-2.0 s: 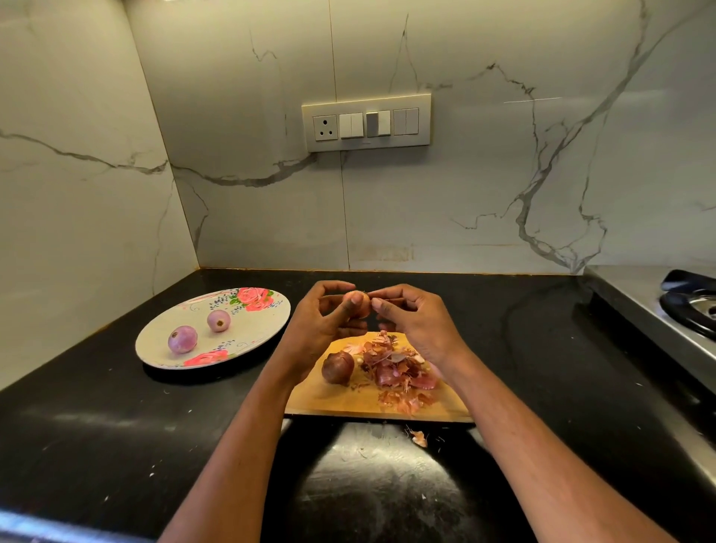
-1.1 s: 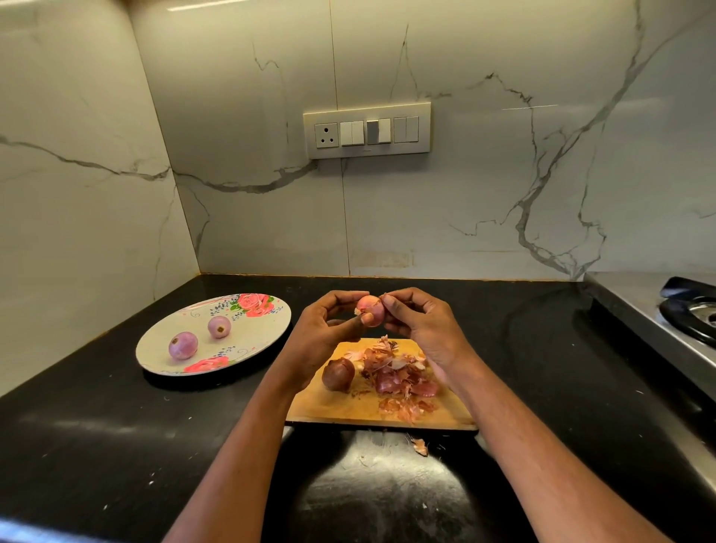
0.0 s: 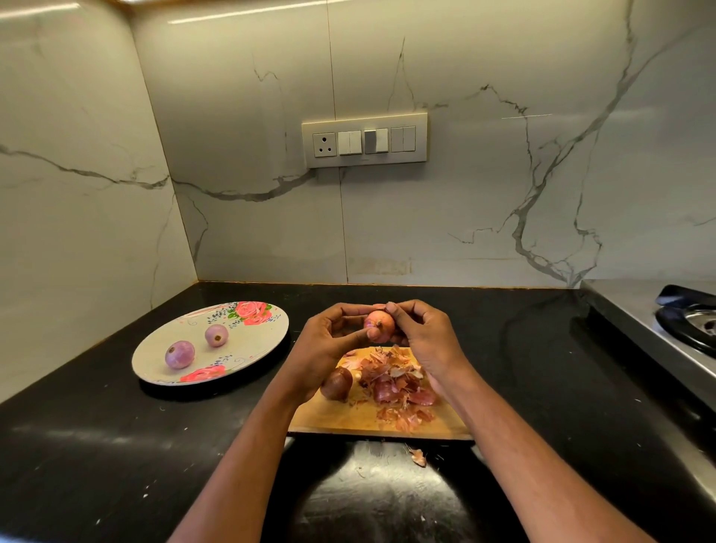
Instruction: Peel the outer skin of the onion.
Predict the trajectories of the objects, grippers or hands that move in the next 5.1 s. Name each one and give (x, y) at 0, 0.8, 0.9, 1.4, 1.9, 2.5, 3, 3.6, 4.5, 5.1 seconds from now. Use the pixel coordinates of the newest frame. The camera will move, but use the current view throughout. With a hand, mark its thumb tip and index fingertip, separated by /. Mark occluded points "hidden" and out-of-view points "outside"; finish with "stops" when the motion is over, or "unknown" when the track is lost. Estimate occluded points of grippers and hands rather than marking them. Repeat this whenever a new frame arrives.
small red onion: (379, 327) (369, 323) (374, 327) (378, 329) (355, 319) stops
left hand: (377, 334)/(373, 310) (372, 334)/(362, 309) (374, 336)/(369, 312) (376, 338)/(377, 311) (359, 320)/(357, 302) (368, 327)/(358, 298) (365, 342)/(362, 307) (367, 339)/(360, 306) (365, 340)/(360, 310) (365, 341)/(360, 304)
right hand: (389, 306)/(383, 309) (380, 309)/(375, 313) (386, 307)/(381, 316) (389, 309)/(386, 313) (374, 328)/(371, 306) (371, 311)/(371, 310) (371, 324)/(380, 310) (378, 312)/(385, 302) stops

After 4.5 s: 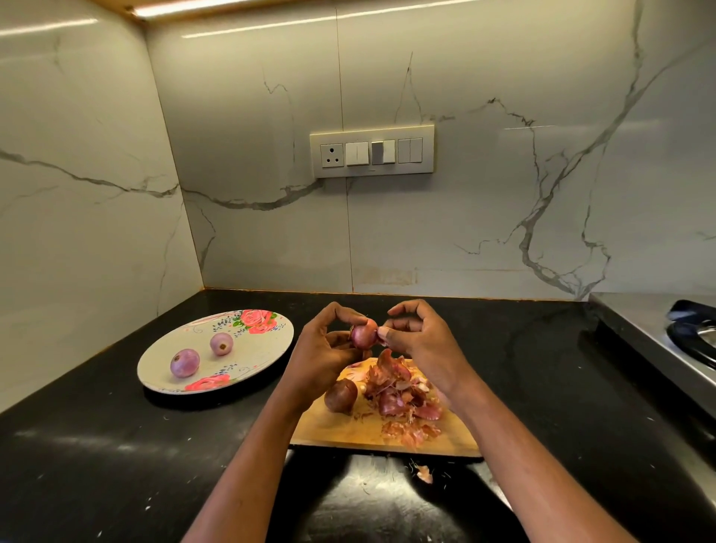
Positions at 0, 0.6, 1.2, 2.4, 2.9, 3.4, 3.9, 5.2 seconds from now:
right hand: (379, 328)/(388, 311) (383, 324)/(385, 310) (404, 318)/(404, 304) (382, 332)/(377, 317) (378, 338)/(378, 325) (379, 328)/(377, 314) stops

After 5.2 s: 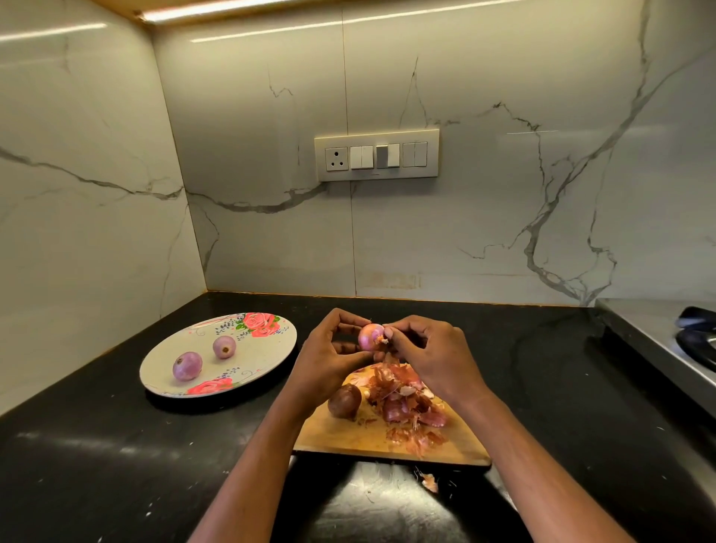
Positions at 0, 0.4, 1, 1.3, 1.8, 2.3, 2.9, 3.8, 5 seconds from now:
small red onion: (373, 338) (375, 340) (376, 339) (379, 336) (358, 315) (373, 331) (379, 338) (369, 332) (372, 335)
left hand: (382, 356)/(367, 322) (383, 357)/(370, 326) (384, 358)/(369, 328) (387, 356)/(370, 327) (369, 336)/(349, 303) (385, 352)/(370, 314) (373, 331)/(375, 321) (371, 330)/(360, 323) (371, 332)/(371, 319)
right hand: (387, 330)/(383, 323) (391, 333)/(387, 328) (391, 328)/(391, 326) (398, 321)/(396, 322) (405, 335)/(398, 330) (388, 318)/(380, 315) (396, 326)/(388, 326) (378, 336)/(379, 323) (380, 337)/(388, 322)

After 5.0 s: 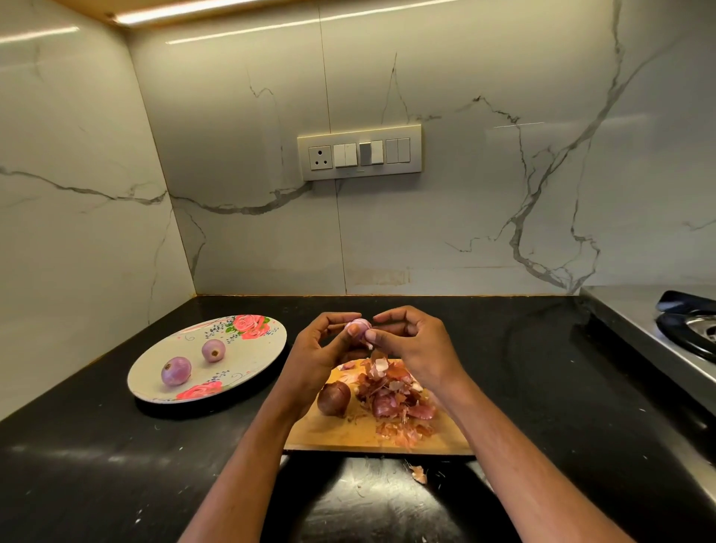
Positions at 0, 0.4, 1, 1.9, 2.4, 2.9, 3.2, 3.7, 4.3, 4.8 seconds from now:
left hand: (357, 329)/(358, 316) (359, 331)/(363, 318) (353, 324)/(359, 315) (357, 330)/(357, 321) (356, 329)/(353, 320) (359, 332)/(350, 325) (362, 332)/(355, 326) (369, 337)/(356, 325) (353, 329)/(355, 321) (349, 320)/(344, 324)
right hand: (367, 334)/(375, 318) (371, 334)/(373, 319) (368, 334)/(369, 323) (376, 342)/(371, 340) (372, 331)/(366, 325) (368, 338)/(366, 329) (369, 332)/(371, 324) (373, 331)/(368, 319) (394, 332)/(383, 325) (358, 341)/(365, 330)

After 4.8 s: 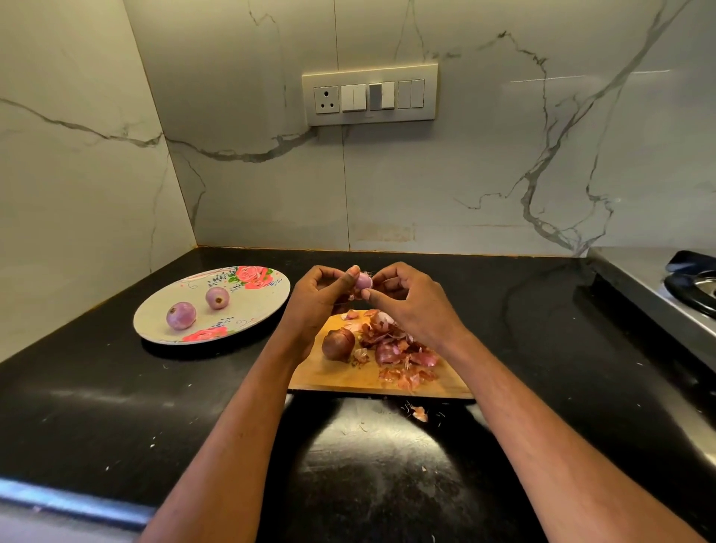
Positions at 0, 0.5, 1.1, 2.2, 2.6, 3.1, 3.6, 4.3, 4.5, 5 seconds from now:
left hand: (356, 268)/(349, 274) (365, 280)/(355, 275) (368, 285)/(348, 275) (358, 274)/(356, 271) (349, 270)/(355, 269) (355, 273)/(354, 267) (356, 275)/(357, 268) (362, 279)/(360, 280) stops
right hand: (364, 290)/(371, 279) (366, 288)/(368, 269) (372, 288)/(378, 272) (370, 282)/(373, 272) (397, 284)/(388, 276) (380, 284)/(374, 281) (384, 294)/(374, 281) (375, 287)/(373, 281) (379, 285)/(379, 282) (377, 286)/(373, 281)

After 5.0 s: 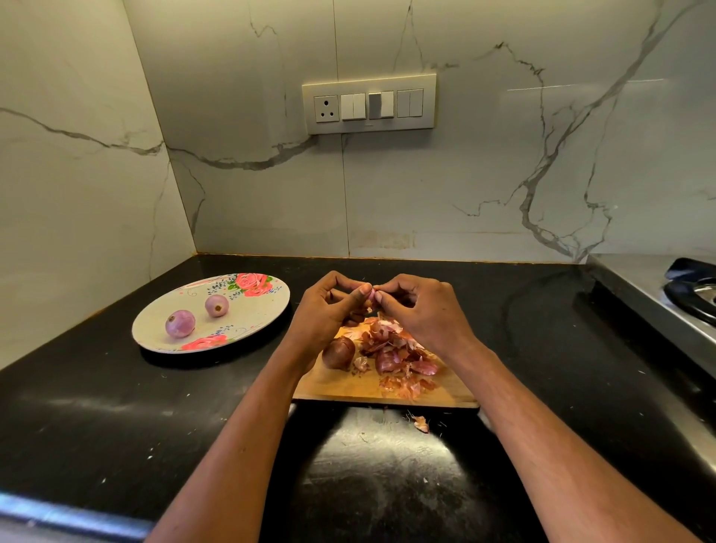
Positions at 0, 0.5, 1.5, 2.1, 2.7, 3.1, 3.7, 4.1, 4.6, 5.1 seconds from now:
left hand: (366, 288)/(365, 288) (369, 291)/(369, 285) (359, 284)/(365, 278) (368, 284)/(362, 273) (358, 279)/(363, 273) (352, 276)/(364, 272) (356, 281)/(361, 278) (353, 278)/(357, 274) (356, 281)/(351, 275) (363, 288)/(355, 284)
right hand: (377, 294)/(373, 289) (379, 288)/(382, 286) (384, 277)/(384, 280) (382, 277)/(377, 279) (384, 271)/(375, 272) (381, 274)/(375, 270) (379, 283)/(376, 277) (397, 280)/(384, 273) (367, 296)/(369, 275) (370, 294)/(369, 285)

